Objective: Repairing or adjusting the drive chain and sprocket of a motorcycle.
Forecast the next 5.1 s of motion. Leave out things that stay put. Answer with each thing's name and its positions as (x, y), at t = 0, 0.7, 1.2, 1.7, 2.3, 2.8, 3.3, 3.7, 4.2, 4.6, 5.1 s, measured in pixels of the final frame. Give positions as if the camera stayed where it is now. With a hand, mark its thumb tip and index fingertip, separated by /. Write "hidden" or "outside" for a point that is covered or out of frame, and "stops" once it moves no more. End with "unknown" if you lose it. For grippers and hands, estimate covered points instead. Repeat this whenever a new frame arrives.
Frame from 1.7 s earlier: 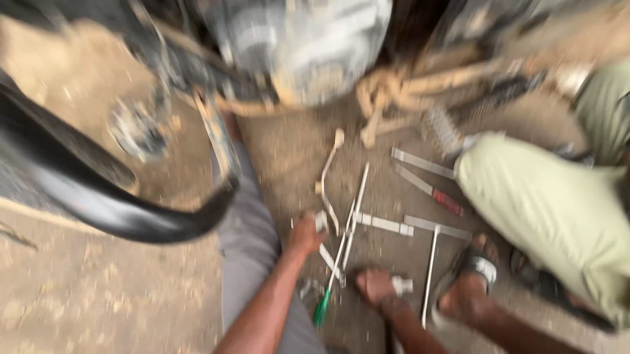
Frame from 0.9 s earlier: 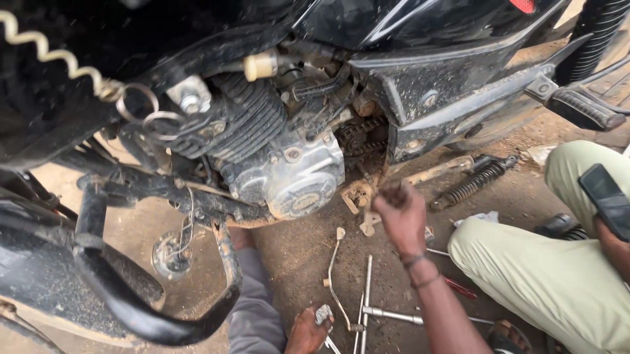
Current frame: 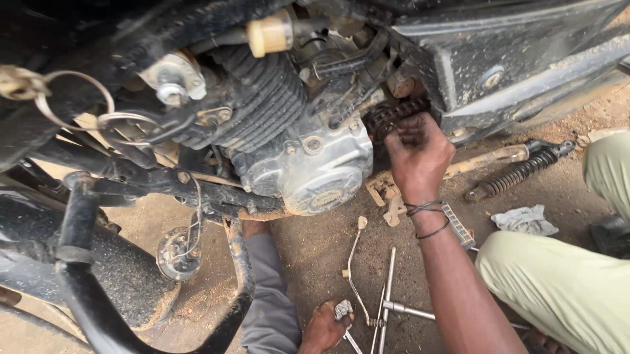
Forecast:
dirty grey-white rag: (344, 310) (344, 310) (344, 311) (343, 310) (344, 312) (344, 312) (345, 313) (343, 315) (343, 314) (342, 316) (344, 195)
left hand: (352, 315)/(342, 298) (352, 319)/(339, 299) (351, 320)/(340, 301) (352, 318)/(340, 302) (351, 320)/(342, 303) (352, 321)/(342, 302) (353, 322)/(344, 303) (351, 323)/(342, 305) (350, 323)/(337, 303) (350, 324)/(338, 304) (360, 181)/(343, 183)

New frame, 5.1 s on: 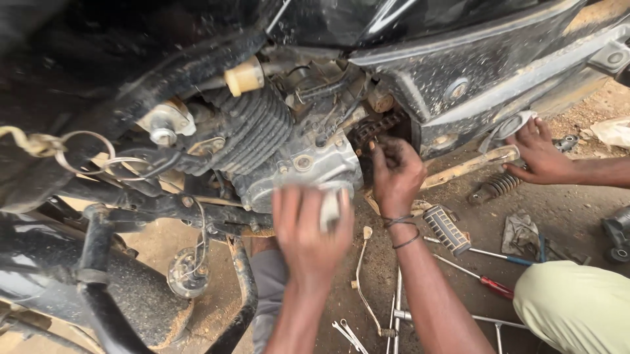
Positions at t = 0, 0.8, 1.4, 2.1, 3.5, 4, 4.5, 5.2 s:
dirty grey-white rag: (330, 208) (353, 133) (355, 135) (353, 136) hidden hidden hidden (347, 283)
left hand: (343, 195)/(328, 197) (363, 156)/(371, 135) (366, 160)/(373, 138) (369, 161)/(372, 137) unknown

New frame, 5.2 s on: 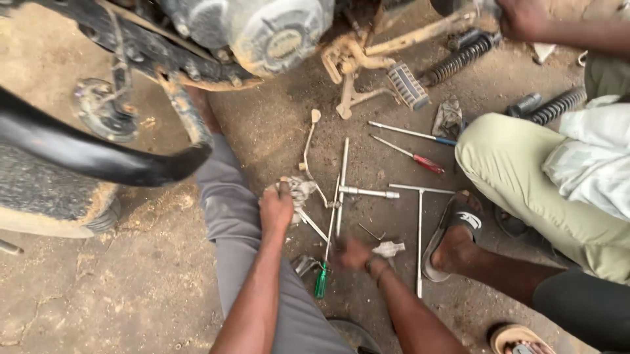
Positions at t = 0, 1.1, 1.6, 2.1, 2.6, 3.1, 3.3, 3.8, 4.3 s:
dirty grey-white rag: (298, 190) hidden (292, 194) (283, 191) (280, 197) (285, 202) (287, 209) (282, 208) (290, 211)
right hand: (330, 257)/(332, 246) outside (302, 206)/(302, 203) (376, 145)/(377, 134) (384, 127)/(385, 113) (297, 203)/(304, 196) (300, 197)/(301, 187) (287, 198)/(289, 190) (296, 205)/(298, 193)

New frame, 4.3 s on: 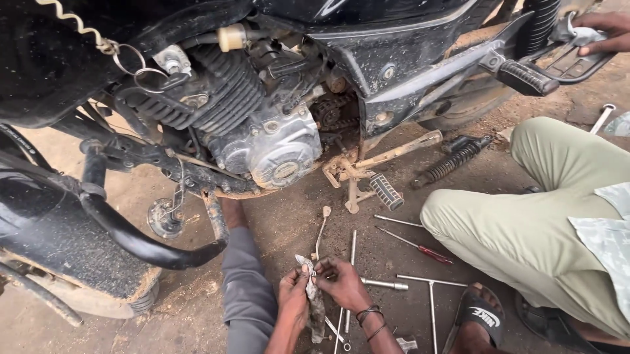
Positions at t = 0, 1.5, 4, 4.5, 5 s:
dirty grey-white rag: (312, 289) (308, 289) hidden hidden (317, 275)
right hand: (315, 282)/(317, 271) (315, 278)/(316, 274) outside outside (333, 273)/(337, 273)

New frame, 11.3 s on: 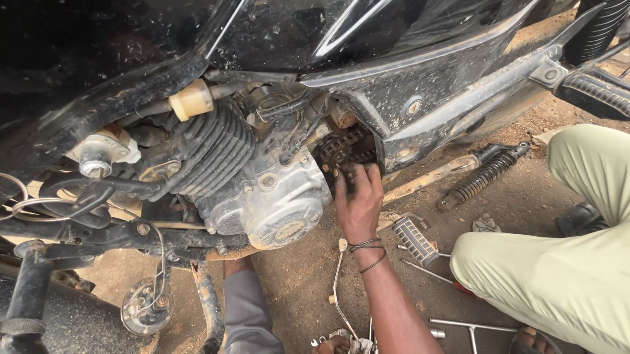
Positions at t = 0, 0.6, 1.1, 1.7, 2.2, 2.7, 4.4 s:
dirty grey-white rag: hidden hidden hidden (356, 335) (324, 300) (306, 308) (353, 346)
right hand: (339, 176)/(345, 171) (343, 175)/(346, 171) (341, 173)/(347, 170) (355, 199)/(360, 192) (331, 309)/(325, 309) (322, 340)/(316, 309) (368, 311)/(371, 294)

